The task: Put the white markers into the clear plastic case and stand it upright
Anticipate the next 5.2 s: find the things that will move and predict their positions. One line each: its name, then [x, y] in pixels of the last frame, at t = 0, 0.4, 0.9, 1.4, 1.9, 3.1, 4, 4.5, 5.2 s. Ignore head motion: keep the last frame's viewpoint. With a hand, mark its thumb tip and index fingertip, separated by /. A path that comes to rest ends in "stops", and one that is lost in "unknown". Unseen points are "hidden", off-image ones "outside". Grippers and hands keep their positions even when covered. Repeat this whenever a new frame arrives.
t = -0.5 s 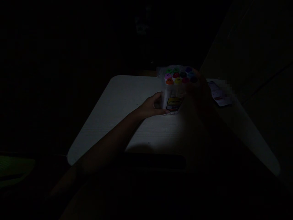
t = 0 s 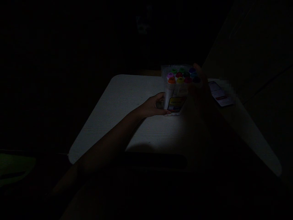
clear plastic marker case with hinged lid: [177, 90] [179, 91] [177, 90] [175, 87] stops

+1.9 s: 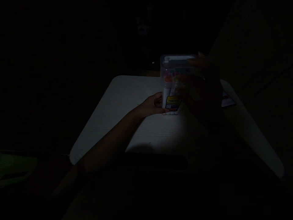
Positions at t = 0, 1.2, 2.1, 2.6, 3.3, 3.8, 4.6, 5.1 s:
right hand: [178, 94]/[174, 77] [175, 94]/[176, 59] [180, 82]/[174, 66] [172, 87]/[173, 61] [176, 85]/[171, 65] [176, 85]/[169, 67] [173, 90]/[204, 42] [181, 91]/[200, 41]

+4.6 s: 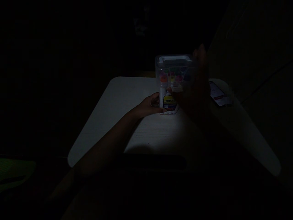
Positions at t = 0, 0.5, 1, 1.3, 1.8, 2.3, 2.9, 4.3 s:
right hand: [170, 91]/[198, 43] [177, 92]/[194, 42] [181, 84]/[180, 59] [180, 84]/[179, 64] [180, 84]/[179, 65] [174, 90]/[180, 65] [174, 89]/[179, 66] [169, 92]/[173, 68]

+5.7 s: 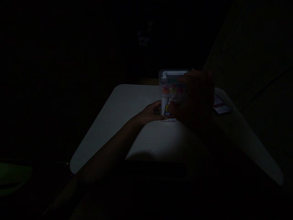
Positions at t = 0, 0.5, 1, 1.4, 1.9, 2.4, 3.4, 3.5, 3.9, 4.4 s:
right hand: [174, 103]/[176, 81] [175, 102]/[176, 81] [175, 103]/[176, 80] [174, 104]/[174, 77] [177, 104]/[175, 80] [174, 104]/[173, 82] [180, 93]/[174, 81] [180, 92]/[173, 82] [178, 90]/[171, 80] [180, 89]/[172, 80]

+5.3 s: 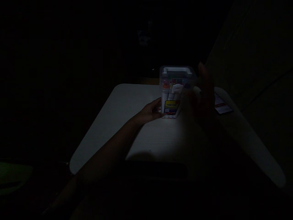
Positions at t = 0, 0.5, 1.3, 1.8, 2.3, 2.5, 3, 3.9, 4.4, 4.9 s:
left hand: [166, 116]/[168, 101] [151, 105]/[148, 98] [152, 105]/[148, 98] [152, 106]/[150, 100] [166, 117]/[167, 98] [169, 118]/[167, 101] [169, 118]/[168, 101] [169, 119]/[169, 102] stops
right hand: [191, 90]/[198, 60] [184, 106]/[183, 100] [186, 106]/[183, 99] [181, 109]/[183, 101] unknown

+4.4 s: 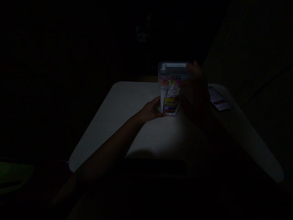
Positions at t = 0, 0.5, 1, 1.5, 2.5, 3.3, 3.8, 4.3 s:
clear plastic marker case with hinged lid: [173, 89] [174, 90] [173, 93] [173, 94] [172, 96] [164, 99] [163, 100] hidden
left hand: [168, 116]/[168, 100] [168, 117]/[168, 101] [167, 118]/[168, 101] [168, 118]/[169, 102] [168, 119]/[167, 102] [151, 106]/[151, 90] [149, 104]/[148, 92] unknown
right hand: [178, 98]/[174, 86] [171, 100]/[177, 73] [184, 68]/[189, 27] [176, 71]/[173, 58] [175, 76]/[164, 76] [184, 88]/[175, 87] [181, 91]/[175, 97] [181, 94]/[178, 98]

